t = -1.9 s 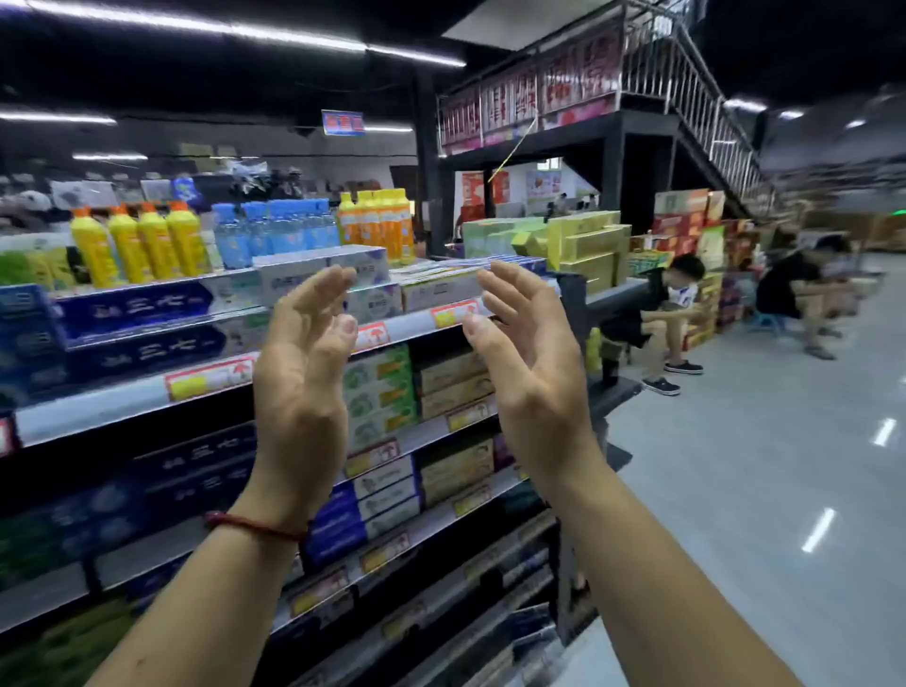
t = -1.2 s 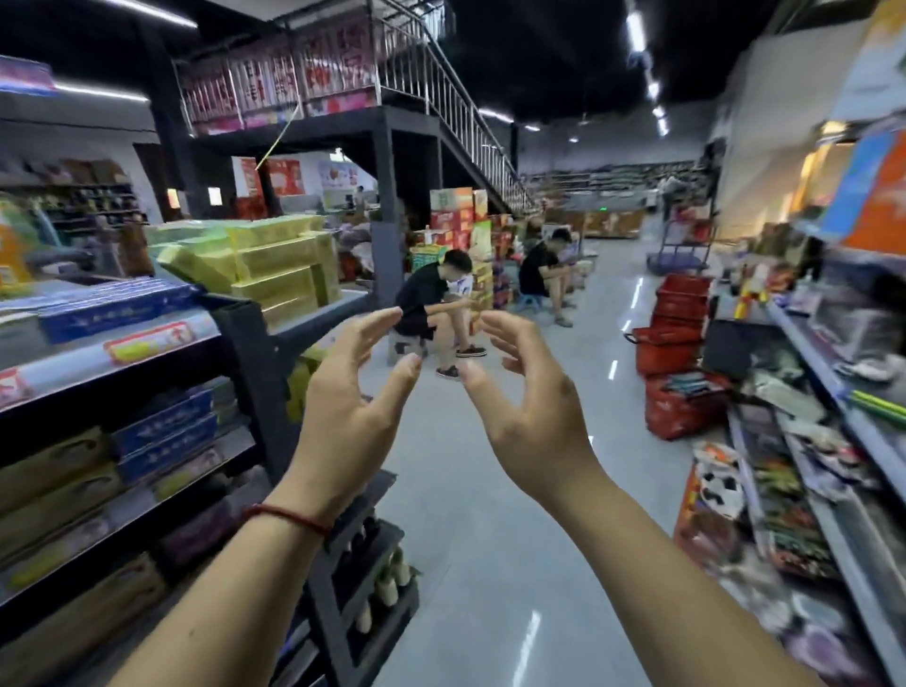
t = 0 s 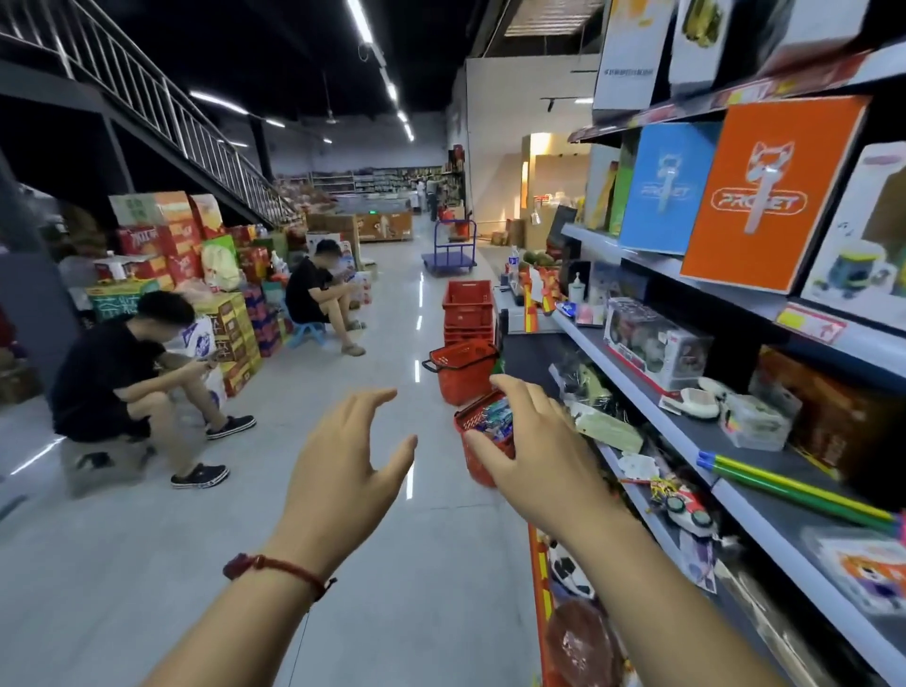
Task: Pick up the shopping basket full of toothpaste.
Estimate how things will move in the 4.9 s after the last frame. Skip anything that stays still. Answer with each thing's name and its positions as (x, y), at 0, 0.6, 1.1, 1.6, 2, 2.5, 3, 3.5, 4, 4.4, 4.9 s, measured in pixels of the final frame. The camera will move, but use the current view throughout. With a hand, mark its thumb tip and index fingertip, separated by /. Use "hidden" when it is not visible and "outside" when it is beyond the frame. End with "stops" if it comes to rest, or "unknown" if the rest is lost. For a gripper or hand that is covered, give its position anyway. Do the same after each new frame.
red shopping basket: (486, 439) (486, 439) (486, 439) (486, 439) (486, 439) (497, 434) (481, 442) (445, 460) (419, 443) (370, 411) (303, 428)
green and blue Darlie toothpaste box: hidden hidden (495, 403) (495, 403) (495, 403) (495, 401) (487, 406) (454, 421) (431, 403) (374, 367) (296, 361)
green and blue Darlie toothpaste box: hidden hidden hidden (494, 404) (494, 404) (495, 402) (484, 408) (453, 423) (428, 404) (377, 370) (312, 370)
green and blue Darlie toothpaste box: hidden hidden hidden hidden (491, 373) (502, 398) (491, 406) (461, 423) (436, 402) (389, 364) (330, 359)
left hand: (415, 438)/(395, 391) (440, 315)/(434, 298) (472, 300)/(467, 290) (468, 336)/(462, 331) (467, 379)/(460, 376) (478, 429)/(465, 436) (451, 430)/(444, 437) (414, 446)/(407, 451) (378, 417)/(374, 421) (330, 388)/(328, 394) (287, 405)/(291, 434)
right hand: (471, 428)/(490, 373) (459, 308)/(472, 288) (486, 299)/(495, 287) (486, 336)/(493, 327) (494, 366)/(501, 359) (510, 393)/(515, 383) (503, 403)/(510, 401) (481, 417)/(483, 416) (459, 399)/(460, 406) (399, 357)/(409, 365) (325, 357)/(328, 357)

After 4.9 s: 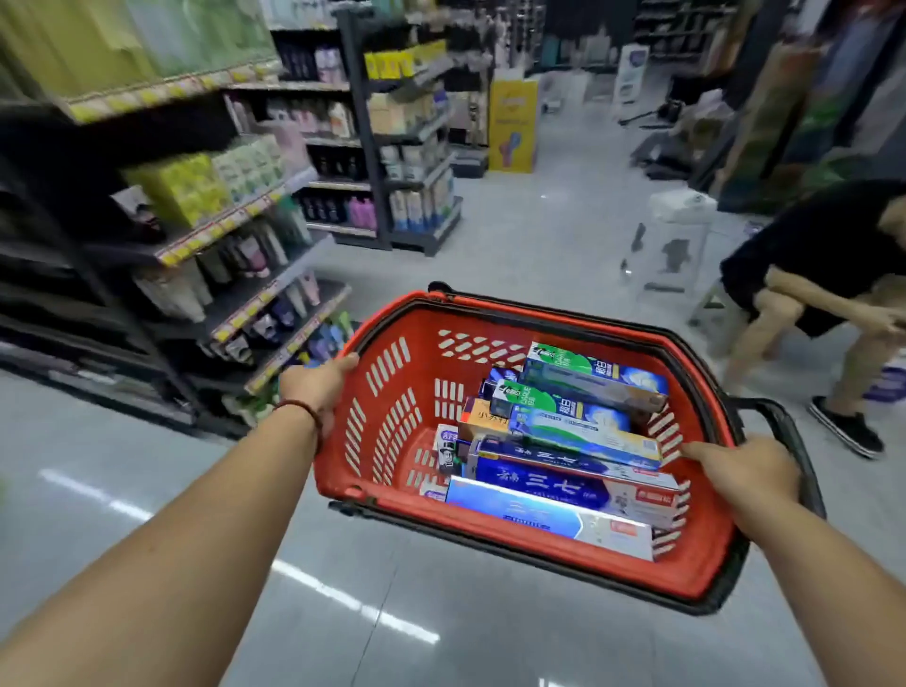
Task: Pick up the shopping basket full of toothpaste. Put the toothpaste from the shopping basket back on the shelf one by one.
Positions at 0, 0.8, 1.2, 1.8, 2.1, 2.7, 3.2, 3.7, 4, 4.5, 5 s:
red shopping basket: (531, 445) (11, 436) outside outside outside outside outside outside outside outside outside
green and blue Darlie toothpaste box: (596, 377) outside outside outside outside outside outside outside outside (13, 353) (24, 359)
green and blue Darlie toothpaste box: (561, 408) outside outside outside outside outside outside outside outside outside (12, 371)
green and blue Darlie toothpaste box: (585, 436) (9, 398) outside outside outside outside outside outside outside outside outside
left hand: (367, 353)/(344, 377) outside outside outside outside outside outside outside outside outside outside
right hand: (678, 450)/(708, 464) (113, 369)/(151, 370) outside/(2, 328) outside outside outside outside outside outside (11, 373)/(17, 377) (26, 380)/(30, 385)

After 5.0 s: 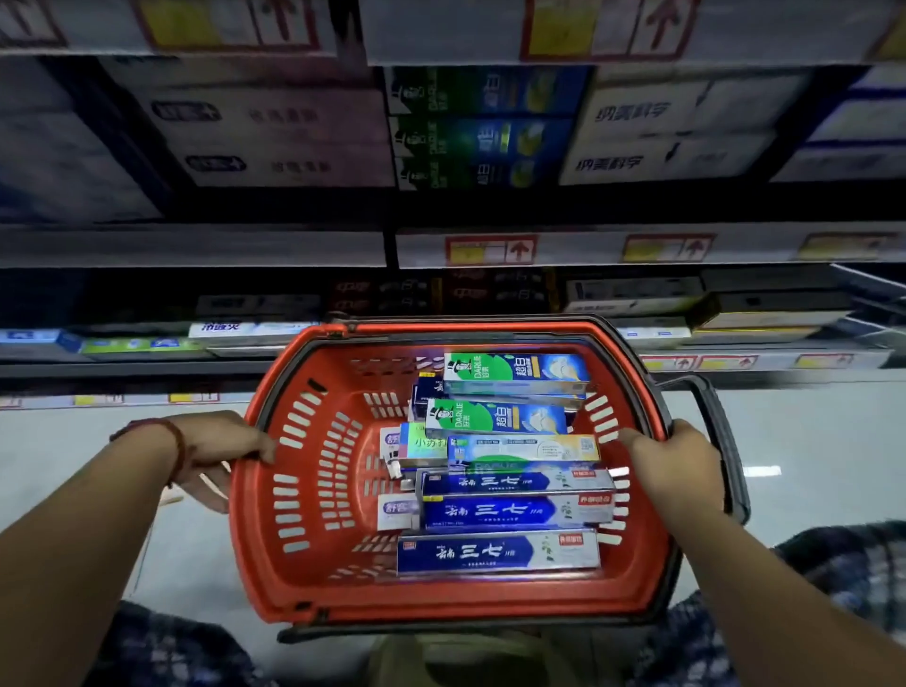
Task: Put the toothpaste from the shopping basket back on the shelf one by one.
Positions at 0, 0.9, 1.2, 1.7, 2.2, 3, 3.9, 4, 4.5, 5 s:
red shopping basket: (453, 475) (468, 546) (478, 619) (493, 660) (468, 648) stops
green and blue Darlie toothpaste box: (515, 371) (517, 385) (523, 411) (523, 415) (520, 409) (481, 391) (403, 298) (387, 290) (319, 215) outside
green and blue Darlie toothpaste box: (495, 416) (495, 418) (497, 439) stops
green and blue Darlie toothpaste box: (522, 452) (529, 500) (539, 551) (549, 568) (533, 554) stops
left hand: (271, 463)/(272, 471) (279, 458)/(247, 460) (273, 496)/(238, 485) (295, 476)/(229, 462) (449, 422)/(421, 391) (384, 417)/(406, 382) (271, 349)/(284, 293) (256, 346)/(267, 284) (171, 297)/(138, 202) outside
right hand: (625, 430)/(644, 439) (620, 441)/(662, 432) (629, 468)/(669, 455) (647, 470)/(691, 420) (621, 422)/(610, 388) (570, 425)/(563, 385) (524, 346)/(519, 283) (511, 339)/(502, 272) (482, 248)/(460, 172) outside

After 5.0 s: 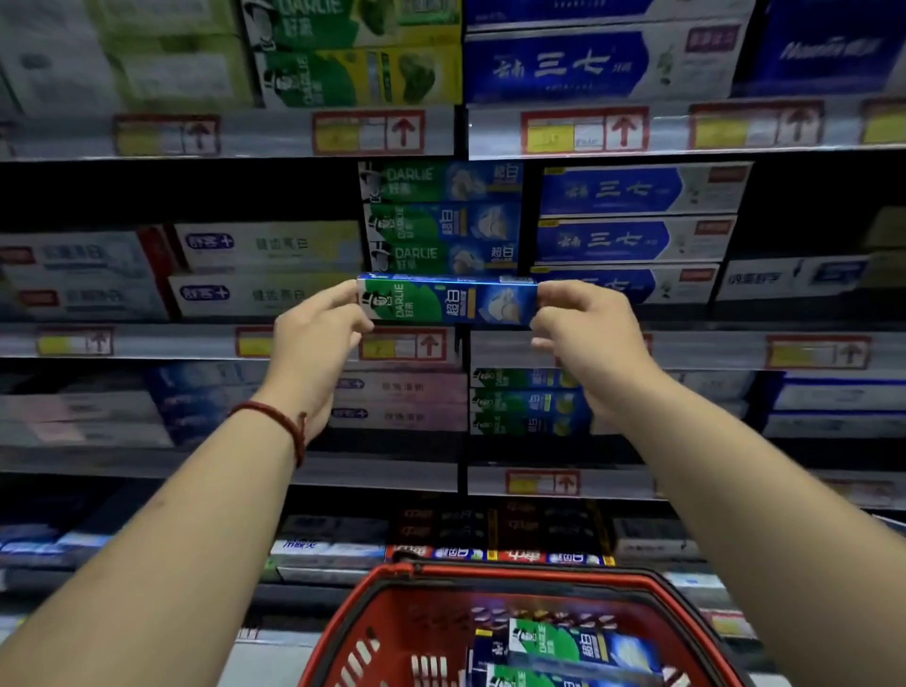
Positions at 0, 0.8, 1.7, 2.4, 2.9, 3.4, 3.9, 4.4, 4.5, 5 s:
green and blue Darlie toothpaste box: (555, 678) (555, 678) (555, 678) (555, 678) outside (540, 606) (477, 424) (455, 288) (450, 277) (443, 270)
left hand: (365, 328)/(371, 283) (363, 315)/(352, 289) (507, 579)/(500, 512) outside outside (472, 632)/(471, 606) (387, 455)/(395, 413) (367, 311)/(362, 272) (366, 300)/(361, 263) (387, 298)/(355, 265)
right hand: (536, 319)/(532, 286) (525, 306)/(532, 282) (548, 573)/(540, 489) outside (659, 679)/(651, 685) (625, 622)/(620, 619) (573, 419)/(562, 411) (548, 282)/(542, 254) (538, 273)/(541, 245) (516, 280)/(530, 252)

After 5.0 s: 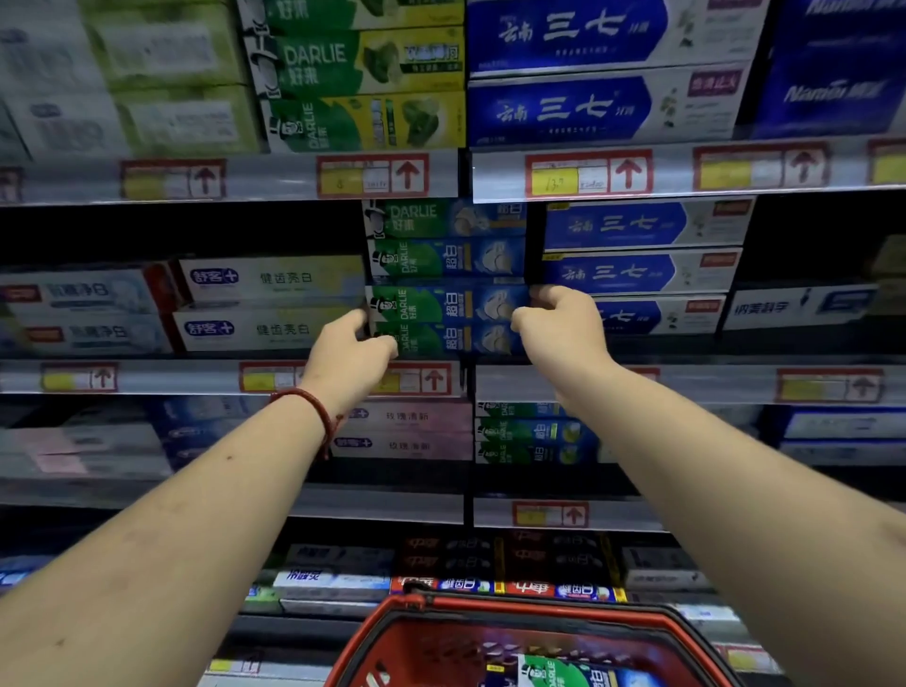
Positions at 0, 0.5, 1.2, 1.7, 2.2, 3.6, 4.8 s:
green and blue Darlie toothpaste box: outside outside outside outside outside (512, 434) (443, 256)
left hand: (391, 335)/(359, 300) (397, 345)/(361, 312) (459, 444)/(449, 396) (522, 635)/(517, 574) outside (397, 421)/(407, 408) (376, 303)/(374, 302)
right hand: (521, 317)/(535, 287) (506, 343)/(518, 323) (503, 462)/(501, 389) (619, 646)/(603, 566) outside (595, 429)/(585, 409) (522, 294)/(534, 292)

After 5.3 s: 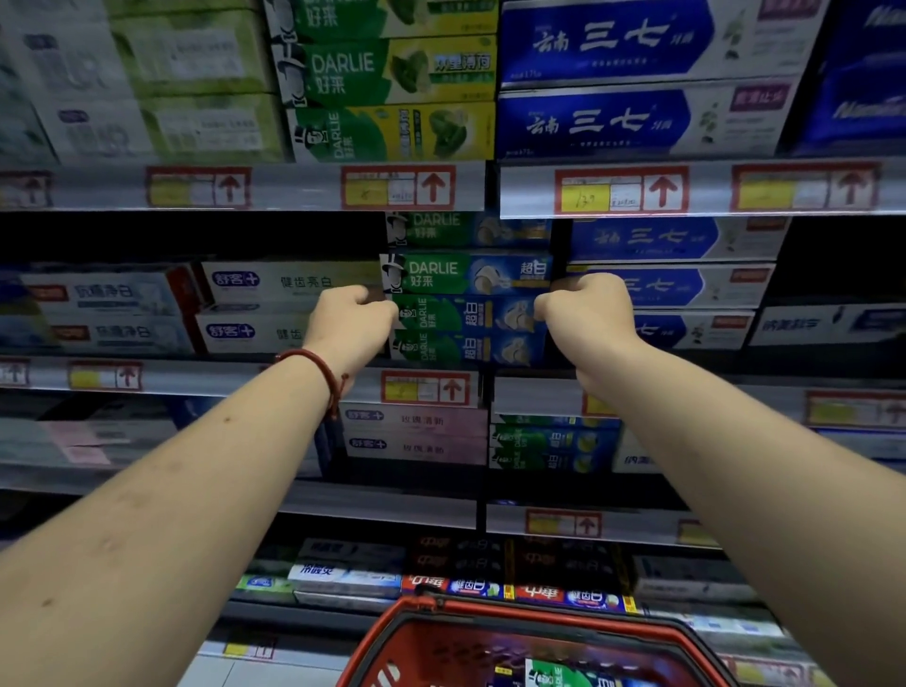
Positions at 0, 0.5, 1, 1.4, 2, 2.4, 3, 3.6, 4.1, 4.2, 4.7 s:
green and blue Darlie toothpaste box: (587, 674) (587, 674) (587, 674) (587, 674) (587, 674) outside (554, 575) (495, 360) (474, 246) (471, 242) (469, 235)
left hand: (393, 312)/(382, 308) (398, 323)/(383, 301) (494, 472)/(482, 419) (558, 610)/(544, 550) outside/(527, 673) outside (503, 579)/(504, 597) (403, 388)/(412, 368) (384, 285)/(384, 238) (389, 278)/(378, 233) (403, 272)/(366, 228)
right hand: (545, 314)/(551, 307) (544, 320)/(554, 288) (551, 488)/(552, 407) (602, 621)/(591, 554) outside outside (657, 619)/(660, 608) (629, 389)/(593, 362) (585, 287)/(574, 229) (580, 284)/(564, 236) (555, 279)/(566, 261)

